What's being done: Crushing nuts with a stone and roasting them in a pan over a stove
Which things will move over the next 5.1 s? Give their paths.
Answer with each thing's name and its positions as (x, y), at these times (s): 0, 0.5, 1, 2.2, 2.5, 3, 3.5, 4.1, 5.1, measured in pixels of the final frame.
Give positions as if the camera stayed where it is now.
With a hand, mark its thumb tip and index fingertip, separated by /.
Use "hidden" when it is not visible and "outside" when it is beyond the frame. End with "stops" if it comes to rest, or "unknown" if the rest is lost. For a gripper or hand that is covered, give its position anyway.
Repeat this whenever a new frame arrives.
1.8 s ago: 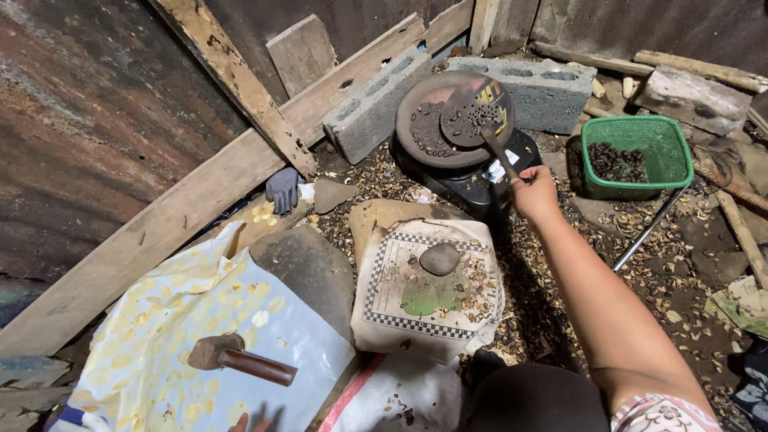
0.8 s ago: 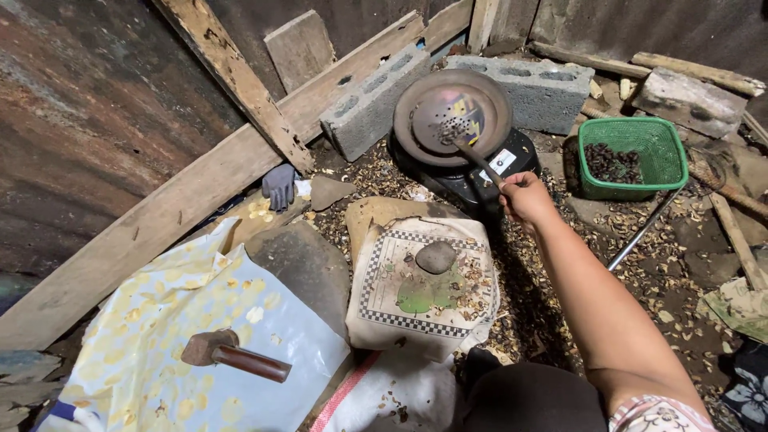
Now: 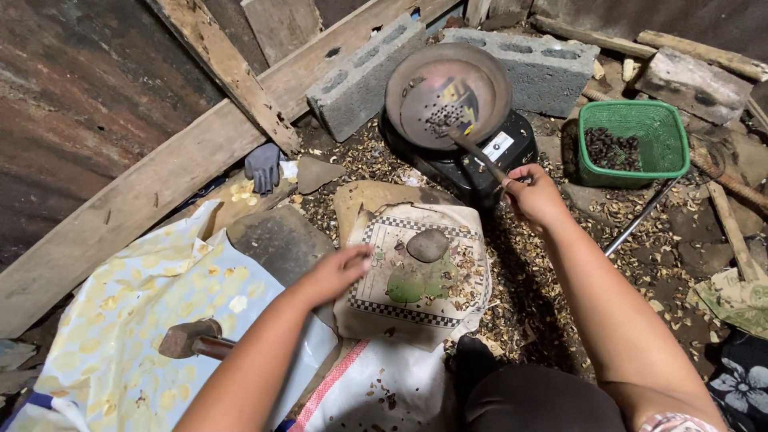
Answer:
perforated metal skimmer with wooden handle: (455, 134) (432, 142) (455, 126) (452, 120) stops
round grey stone: (427, 245) (427, 245) (427, 245) (419, 259) (418, 261) (413, 263) (408, 258) (389, 259) (394, 254)
left hand: (366, 264)/(371, 250) (351, 195)/(368, 192) (387, 252)/(388, 255) (385, 276)/(380, 269) (391, 274)/(385, 266) (397, 275)/(390, 265) (378, 273)/(376, 269) (370, 277)/(367, 265) (364, 275)/(361, 272)
right hand: (507, 179)/(515, 175) (502, 204)/(505, 190) (488, 165)/(500, 162) (412, 269)/(413, 247) (416, 273)/(417, 251) (409, 273)/(408, 250) (402, 265)/(406, 246) (388, 266)/(384, 245) (391, 262)/(391, 243)

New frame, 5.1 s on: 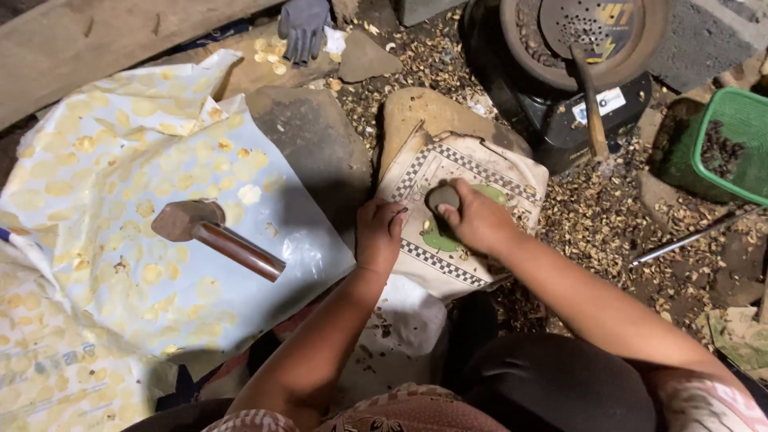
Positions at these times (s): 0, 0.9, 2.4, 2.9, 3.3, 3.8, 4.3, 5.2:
round grey stone: (442, 199) (444, 202) (455, 175) stops
short-handled metal hammer: (211, 234) (211, 234) (211, 234) (211, 234) (211, 234) (211, 234) (211, 234) (185, 216)
handful of shelled nut kernels: hidden hidden (448, 224) (429, 227) (415, 229) (398, 231) (70, 269) hidden
left hand: (406, 216)/(403, 210) (426, 223)/(421, 195) (428, 241)/(414, 212) (424, 225)/(423, 219) (414, 224)/(411, 224) (399, 209)/(409, 214) (99, 255)/(94, 243) (173, 224)/(160, 226)
right hand: (444, 213)/(448, 189) (444, 212)/(454, 193) (478, 221)/(480, 215) (459, 229)/(455, 222) (432, 220)/(432, 216) (430, 221)/(433, 206) (268, 268)/(264, 249) (175, 237)/(204, 228)

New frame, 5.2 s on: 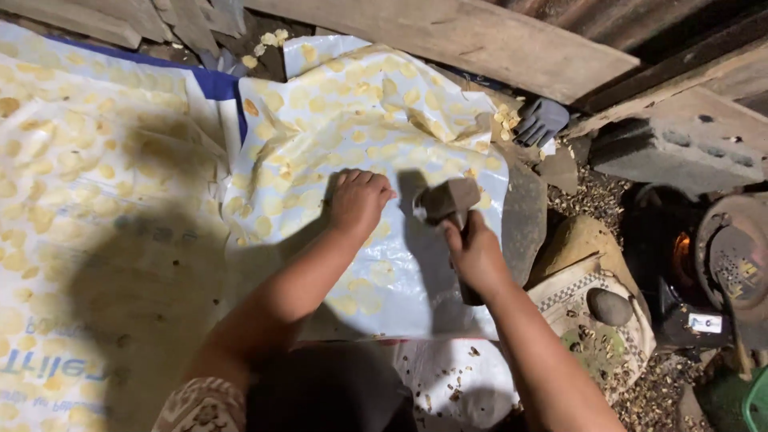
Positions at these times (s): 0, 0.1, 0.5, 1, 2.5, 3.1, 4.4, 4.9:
short-handled metal hammer: (454, 216) (475, 194) (415, 198) (413, 191) (418, 220) (440, 256) (446, 227) (443, 232)
pale blue plastic sheet with yellow spots: (370, 192) (370, 192) (370, 192) (370, 192) (370, 192) (383, 191) (391, 192) (391, 192)
left hand: (392, 199)/(385, 194) (398, 191)/(391, 184) (362, 208)/(355, 184) (353, 213)/(351, 201) (369, 229)/(355, 191) (392, 217)/(371, 177) (392, 210)/(392, 194) (362, 213)/(369, 200)
right hand: (444, 229)/(461, 235) (462, 206)/(475, 210) (407, 207)/(428, 205) (405, 200)/(426, 197) (411, 232)/(432, 229) (427, 271)/(448, 272) (437, 245)/(457, 244) (437, 242)/(458, 244)

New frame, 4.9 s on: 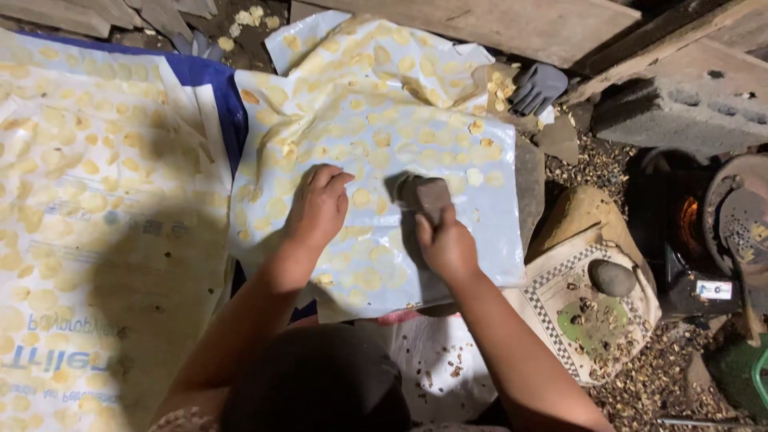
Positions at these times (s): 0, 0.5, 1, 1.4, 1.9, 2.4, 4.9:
perforated metal skimmer with wooden handle: (743, 252) (743, 252) (743, 252) (743, 252) (743, 252) (743, 252) outside
short-handled metal hammer: (430, 206) (438, 205) (413, 221) (438, 199) (414, 205) (371, 213) (414, 250)
left hand: (344, 192)/(350, 178) (371, 207)/(386, 194) (354, 204)/(357, 177) (324, 198)/(320, 188) (354, 218)/(353, 208) (320, 204)/(308, 170) (382, 319)/(397, 286)
right hand: (423, 217)/(446, 218) (426, 222)/(447, 224) (409, 242)/(432, 238) (420, 223)/(444, 224) (406, 228)/(430, 229) (370, 238)/(394, 226) (761, 326)/(753, 315)

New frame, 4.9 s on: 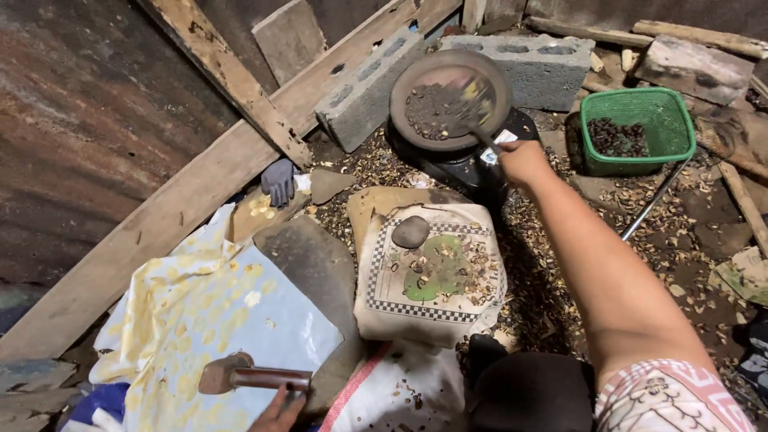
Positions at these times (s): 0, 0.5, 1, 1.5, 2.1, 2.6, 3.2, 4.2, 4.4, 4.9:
perforated metal skimmer with wooden handle: (472, 124) (457, 91) (448, 118) (467, 91) (463, 124) (473, 116) (456, 121) (454, 120) (455, 122) (459, 131)
left hand: (308, 426)/(303, 388) (307, 428)/(302, 389) (312, 427)/(303, 388) outside/(306, 390) (314, 430)/(305, 389) (314, 430)/(303, 389) (315, 431)/(305, 389) outside/(319, 394) outside/(342, 405) (357, 384)/(365, 369)
right hand: (499, 156)/(496, 151) (494, 154)/(493, 133) (478, 157)/(475, 148) (498, 153)/(499, 133) (495, 161)/(489, 155) (502, 157)/(498, 150) (504, 162)/(506, 160) (500, 164)/(503, 159) (499, 164)/(504, 159) (507, 176)/(515, 171)

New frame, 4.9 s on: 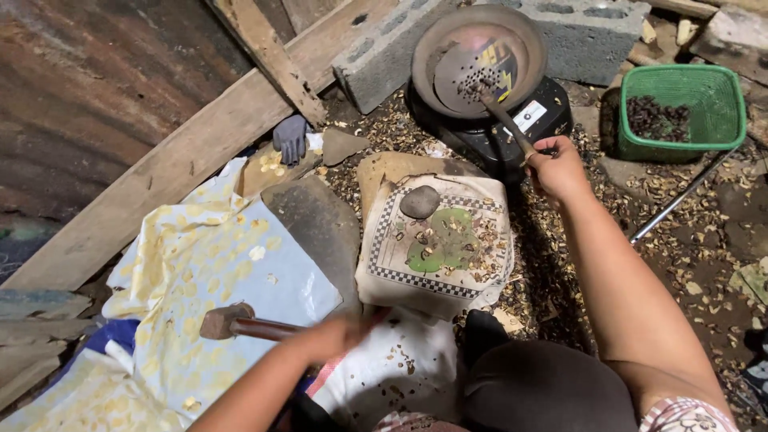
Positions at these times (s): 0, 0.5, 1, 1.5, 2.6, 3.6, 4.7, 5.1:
perforated metal skimmer with wooden handle: (484, 98) (416, 141) (472, 83) stops
round grey stone: (419, 202) (419, 202) (419, 202) (419, 202) (437, 233) (417, 232) stops
left hand: (356, 347)/(364, 333) (352, 167)/(377, 167) (364, 233)/(365, 238) (421, 247)/(421, 243) (400, 244)/(401, 236) (405, 242)/(402, 235) (413, 244)/(404, 233) (398, 246)/(393, 235)
right hand: (530, 151)/(539, 146) (506, 208)/(505, 187) (465, 157)/(481, 144) (453, 209)/(447, 196) (436, 241)/(433, 218) (417, 242)/(415, 221) (422, 240)/(414, 217) (417, 237)/(412, 214)

